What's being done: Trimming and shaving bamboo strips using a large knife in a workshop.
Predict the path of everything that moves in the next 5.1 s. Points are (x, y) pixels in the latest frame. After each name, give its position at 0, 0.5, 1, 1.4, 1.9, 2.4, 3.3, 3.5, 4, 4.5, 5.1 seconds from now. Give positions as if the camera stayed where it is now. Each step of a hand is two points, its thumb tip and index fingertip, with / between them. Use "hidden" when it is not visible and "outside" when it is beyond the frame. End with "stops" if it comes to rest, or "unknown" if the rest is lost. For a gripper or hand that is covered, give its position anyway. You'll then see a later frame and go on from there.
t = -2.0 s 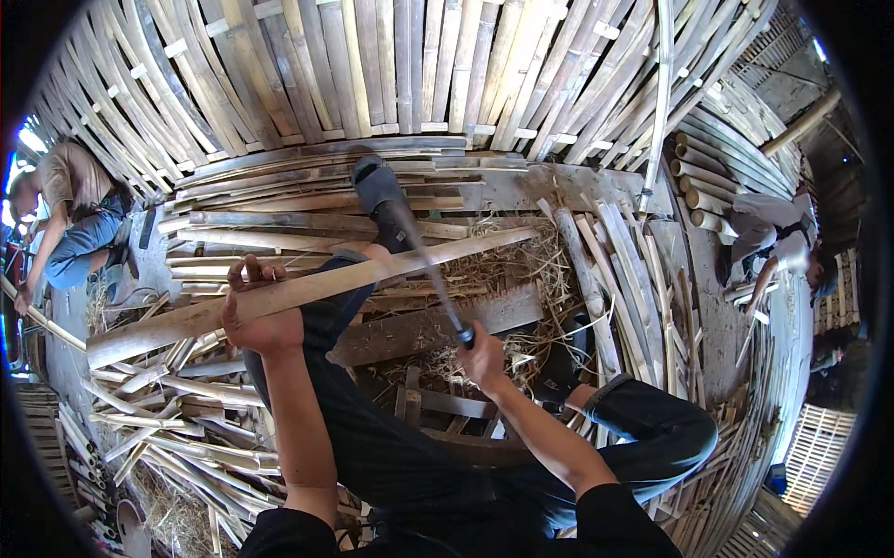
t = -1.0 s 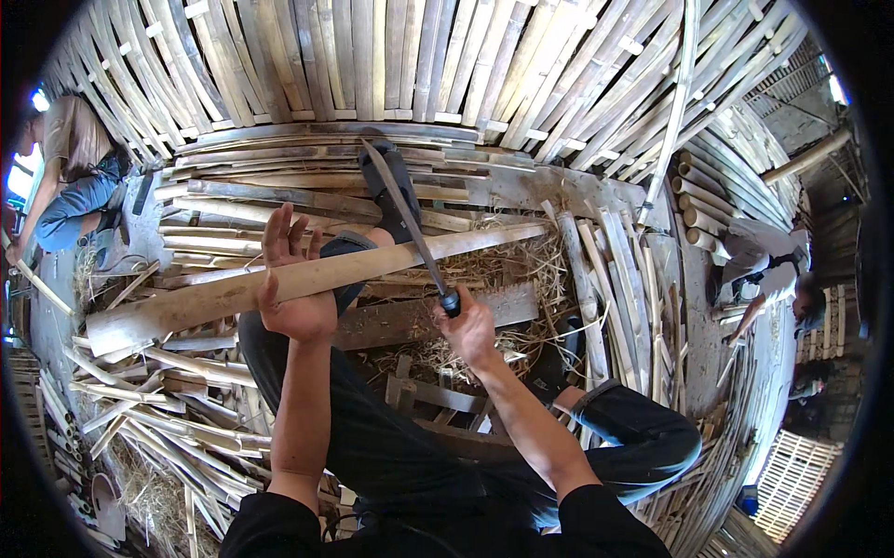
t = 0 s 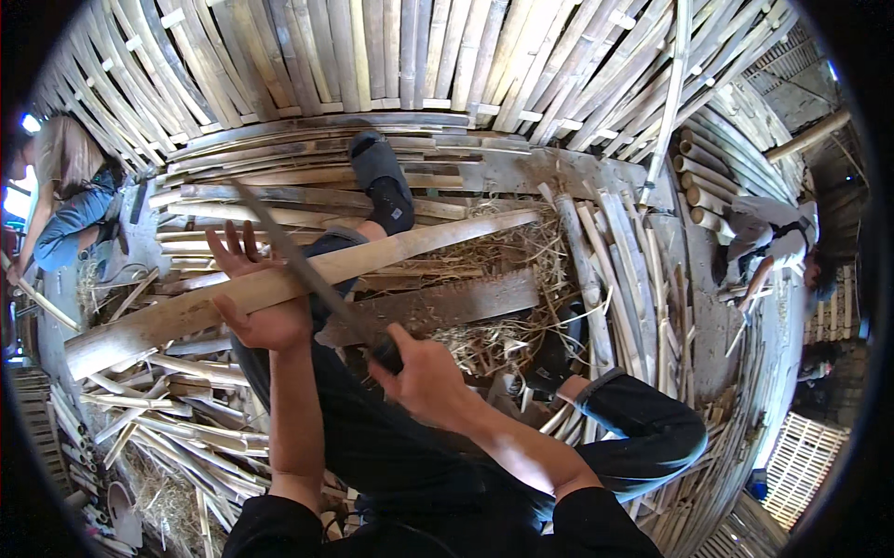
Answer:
large knife with dark handle: (319, 283) (445, 247) (477, 235) (335, 285) (498, 239) (483, 246) (449, 252) (331, 285) (553, 247) (617, 176) (809, 245)
pale flat bamboo strip: (310, 273) (300, 282) (304, 282) (321, 272) (315, 276) (308, 276) (312, 273) (313, 267) (310, 264) (404, 229) (638, 211)
left hand: (204, 303)/(215, 227) (199, 312)/(202, 231) (203, 316)/(209, 223) (205, 309)/(204, 213) (211, 309)/(213, 209) (212, 302)/(212, 221) (211, 288)/(218, 219) (217, 276)/(220, 227) (200, 286)/(218, 260) (154, 351)/(165, 328) (445, 302)/(467, 248)
right hand: (377, 362)/(390, 344) (464, 301)/(470, 303) (490, 283)/(499, 284) (410, 351)/(423, 323) (511, 283)/(521, 285) (476, 294)/(492, 288) (453, 319)/(465, 310) (384, 366)/(397, 347) (528, 302)/(531, 311) (522, 257)/(524, 256) (743, 215)/(755, 232)

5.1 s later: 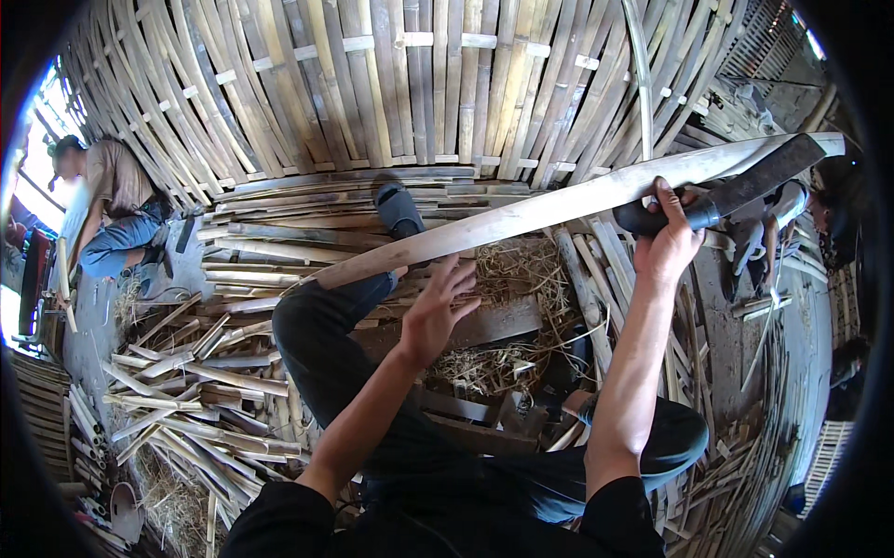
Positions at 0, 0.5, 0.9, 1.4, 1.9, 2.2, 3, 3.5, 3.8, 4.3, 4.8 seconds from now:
large knife with dark handle: (740, 188) (825, 177) (732, 269) (641, 282) (614, 313) (619, 300) (640, 344) (659, 358) (623, 330) (510, 293) (528, 313)
pale flat bamboo strip: (573, 204) (747, 237) (736, 296) hidden hidden hidden hidden hidden hidden hidden hidden
bamboo strip with dark inner side: hidden hidden hidden (350, 175) (414, 180) (371, 143) (370, 225) (348, 283) (369, 288) (382, 274) (398, 253)
left hand: (435, 287)/(456, 255) (437, 330)/(443, 318) (446, 290)/(443, 278) (409, 202)/(403, 188) (425, 186)/(425, 170) (403, 142)/(396, 128) (350, 203)/(380, 155) (246, 285)/(257, 235) (328, 297)/(343, 239) (346, 258)/(361, 251) (396, 234)/(404, 231)
right hand: (665, 184)/(684, 196) (784, 226)/(793, 221) (741, 339)/(749, 324) (681, 332)/(683, 307) (668, 328)/(664, 317) (664, 320)/(659, 311) (674, 385)/(678, 368) (686, 396)/(693, 381) (613, 368)/(626, 375) (486, 356)/(491, 359) (504, 360)/(504, 368)

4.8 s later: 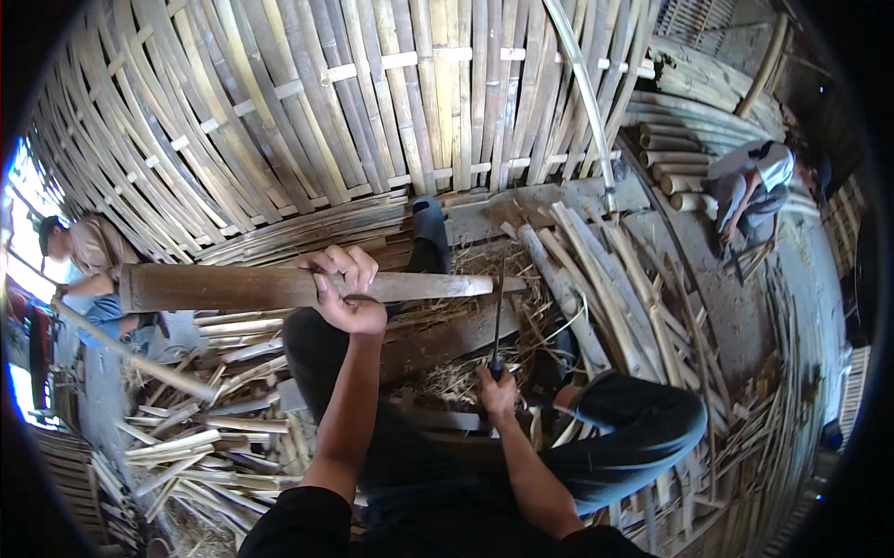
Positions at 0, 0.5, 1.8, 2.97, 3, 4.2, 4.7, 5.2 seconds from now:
large knife with dark handle: (499, 318) (429, 303) (460, 309) (433, 305) (431, 306) (482, 314) (466, 306) (386, 323)
bamboo strip with dark inner side: (335, 287) (334, 313) (360, 321) (351, 333) (349, 335) (354, 338) stops
left hand: (317, 273)/(328, 268) (300, 314)/(324, 297) (317, 323)/(318, 316) (298, 345)/(291, 343) (297, 346)/(290, 345) (294, 341)/(294, 344) (291, 342)/(296, 347) (259, 349)/(263, 299)
right hand: (481, 369)/(484, 376) (448, 379)/(460, 379) (460, 366)/(465, 367) (453, 369)/(459, 364) (455, 367)/(460, 364) (471, 364)/(475, 367) (463, 365)/(470, 363) (431, 384)/(436, 374)

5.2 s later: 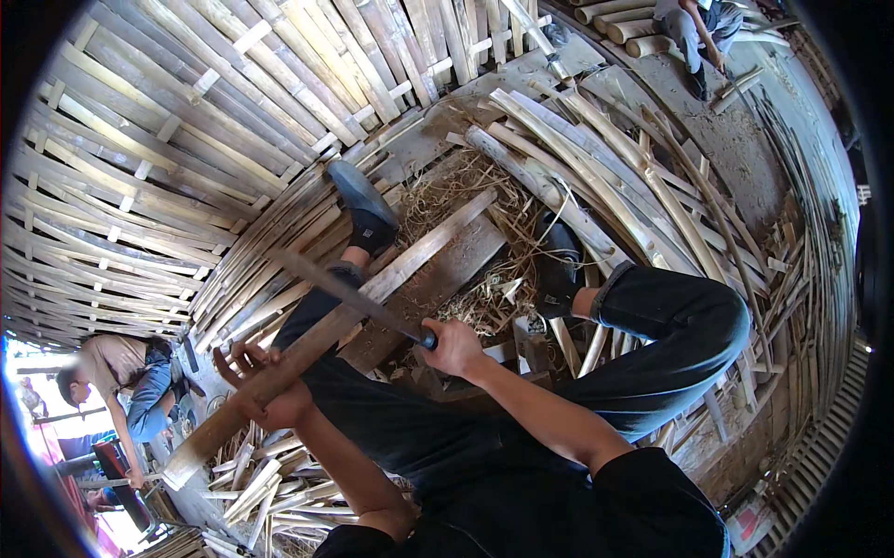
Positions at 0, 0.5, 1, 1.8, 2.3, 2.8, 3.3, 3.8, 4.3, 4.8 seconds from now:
large knife with dark handle: (356, 300) (449, 249) (332, 352) (318, 348) (298, 371) (330, 326) (342, 318) (353, 303) (379, 293) (383, 294)
bamboo strip with dark inner side: (332, 328) (293, 365) (302, 360) (293, 369) (295, 369) (306, 364) (308, 363) (308, 364) (306, 363) (299, 366)
left hand: (231, 402)/(217, 351) (201, 434)/(215, 412) (208, 432)/(215, 415) (235, 433)/(236, 422) (237, 435)/(238, 425) (248, 434)/(248, 426) (255, 427)/(253, 421) (258, 425)/(255, 419) stops
right hand: (427, 343)/(429, 330) (461, 309)/(474, 309) (409, 391)/(409, 373) (404, 391)/(399, 368) (404, 394)/(396, 371) (411, 379)/(412, 358) (419, 374)/(415, 345) (429, 355)/(428, 341) (433, 347)/(438, 335) (433, 349)/(437, 336)

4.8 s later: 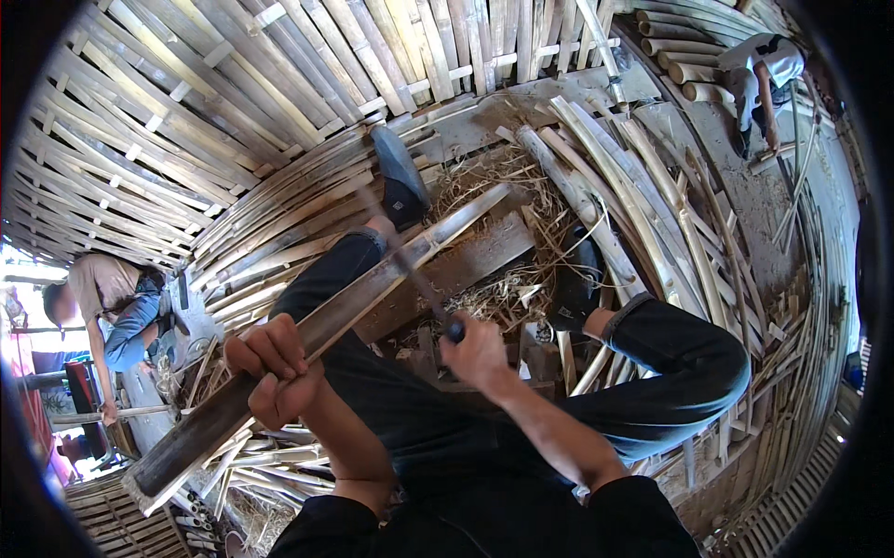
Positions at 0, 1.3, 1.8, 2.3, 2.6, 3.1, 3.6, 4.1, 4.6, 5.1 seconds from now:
large knife with dark handle: (412, 268) (441, 237) (453, 232) (347, 290) (499, 219) (364, 295) (388, 274) (442, 242) (495, 236) (413, 268)
bamboo strip with dark inner side: (324, 326) (325, 330) (328, 341) (306, 333) (302, 339) (313, 328) (314, 338) (315, 343) (324, 333) (315, 324)
left hand: (269, 380)/(261, 373) (277, 386)/(266, 383) (279, 400)/(269, 393) (229, 390)/(228, 386) (230, 390)/(229, 388) (220, 387)/(221, 386) (234, 396)/(234, 395) (240, 399)/(241, 398) (237, 394)/(239, 393) (218, 385)/(219, 384)
right hand: (450, 335)/(457, 322) (479, 300)/(487, 291) (484, 297)/(487, 289) (409, 348)/(411, 325) (505, 252)/(515, 248) (428, 333)/(422, 317) (443, 330)/(450, 309) (494, 293)/(498, 282) (513, 274)/(522, 268) (479, 298)/(472, 282)

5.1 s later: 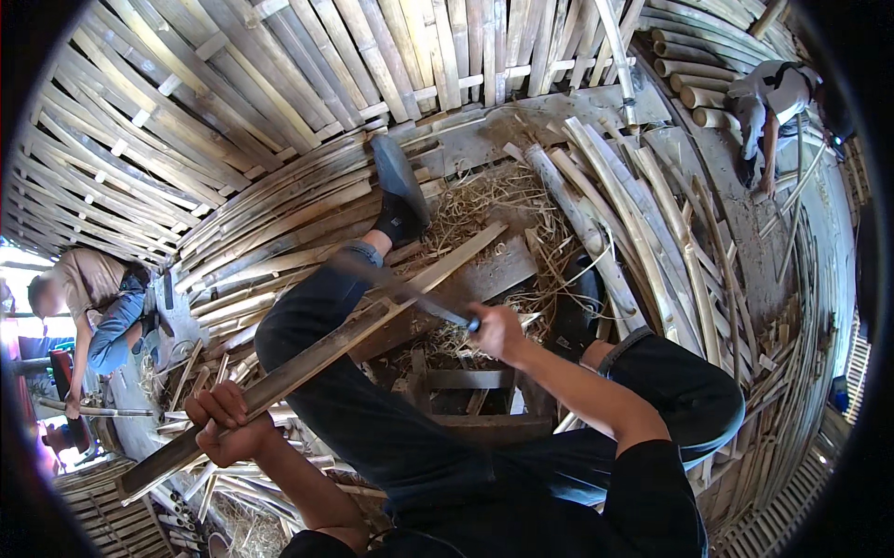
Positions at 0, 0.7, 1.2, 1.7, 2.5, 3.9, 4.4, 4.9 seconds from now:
large knife with dark handle: (408, 293) (477, 272) (532, 271) (572, 267) (558, 299) (687, 147) hidden (723, 83)
bamboo strip with dark inner side: (310, 363) (295, 366) (296, 404) (289, 433) (313, 437) (416, 246) (591, 96) (315, 173)
left hand: (210, 427)/(211, 424) (166, 443)/(170, 433) (135, 526)/(130, 517) (171, 496)/(152, 467) (228, 491)/(202, 479) (200, 393)/(188, 364) (360, 323)/(331, 219) (383, 236)/(374, 192)
right hand: (475, 328)/(468, 311) (512, 312)/(515, 303) (544, 286)/(552, 278) (577, 287)/(588, 280) (561, 316)/(562, 309) (583, 184)/(592, 184) unknown

